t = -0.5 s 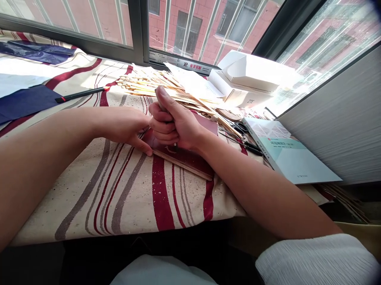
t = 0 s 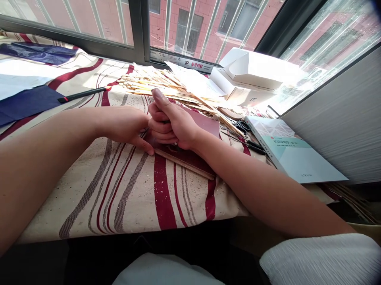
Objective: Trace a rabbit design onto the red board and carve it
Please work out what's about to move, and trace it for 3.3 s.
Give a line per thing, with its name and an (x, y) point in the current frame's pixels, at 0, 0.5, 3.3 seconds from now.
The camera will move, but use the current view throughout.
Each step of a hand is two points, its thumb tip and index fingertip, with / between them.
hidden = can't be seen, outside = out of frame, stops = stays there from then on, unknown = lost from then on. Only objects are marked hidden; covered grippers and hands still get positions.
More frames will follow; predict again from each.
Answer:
wooden-handled carving knife: (165, 123) (185, 114) (170, 119)
right hand: (145, 77)/(165, 118) (169, 63)/(193, 111) (146, 80)/(164, 114)

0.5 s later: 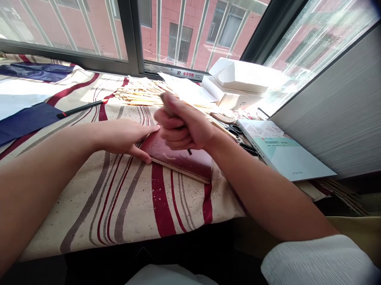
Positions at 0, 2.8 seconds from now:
wooden-handled carving knife: (176, 124) (164, 128)
left hand: (149, 160)/(157, 132) (152, 160)/(149, 134)
right hand: (159, 81)/(183, 122) (139, 96)/(158, 124)

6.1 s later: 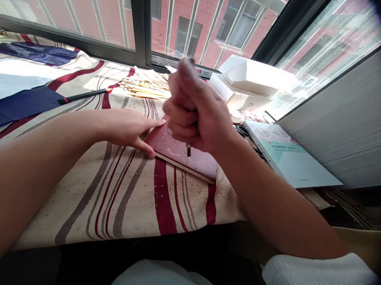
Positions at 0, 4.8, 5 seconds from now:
wooden-handled carving knife: (189, 109) (166, 123) (173, 125)
right hand: (153, 60)/(188, 114) (134, 97)/(163, 123) (152, 94)/(168, 116)

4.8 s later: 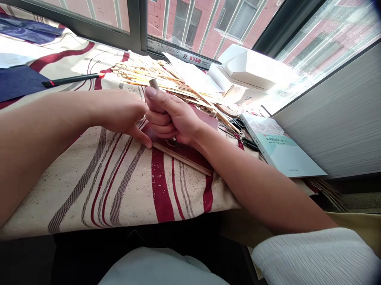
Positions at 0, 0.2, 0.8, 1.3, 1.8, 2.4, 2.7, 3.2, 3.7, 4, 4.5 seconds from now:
wooden-handled carving knife: (164, 109) (171, 113) (178, 111) (179, 110) (189, 102) (181, 110) (182, 108) (179, 109) (175, 110) (176, 111) (182, 113)
right hand: (130, 78)/(161, 110) (149, 78)/(166, 103) (160, 76)/(176, 101) (158, 70)/(179, 106) (176, 26)/(189, 98) (162, 50)/(181, 107) (172, 40)/(183, 104) (156, 55)/(179, 103) (146, 74)/(170, 107) (159, 69)/(174, 102) (170, 77)/(182, 104)

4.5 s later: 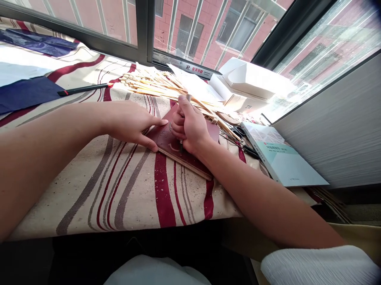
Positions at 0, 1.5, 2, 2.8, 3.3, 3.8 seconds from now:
wooden-handled carving knife: (185, 123) (156, 136) (178, 120) (184, 123) (177, 130) (186, 117)
right hand: (175, 90)/(185, 114) (121, 127)/(156, 139) (161, 90)/(174, 113) (170, 94)/(181, 114) (170, 95)/(180, 116) (176, 68)/(187, 113)

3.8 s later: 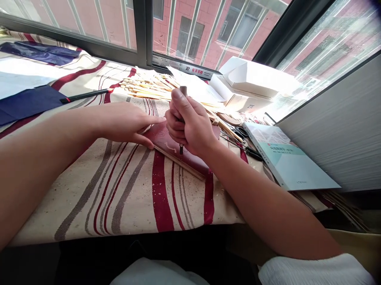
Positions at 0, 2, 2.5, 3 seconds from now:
wooden-handled carving knife: (182, 120) (175, 119) (177, 123) (187, 113)
left hand: (152, 145)/(156, 130) (160, 149)/(151, 131) unknown
right hand: (169, 71)/(183, 117) (165, 88)/(174, 114) (164, 98)/(174, 113) (173, 64)/(188, 113)

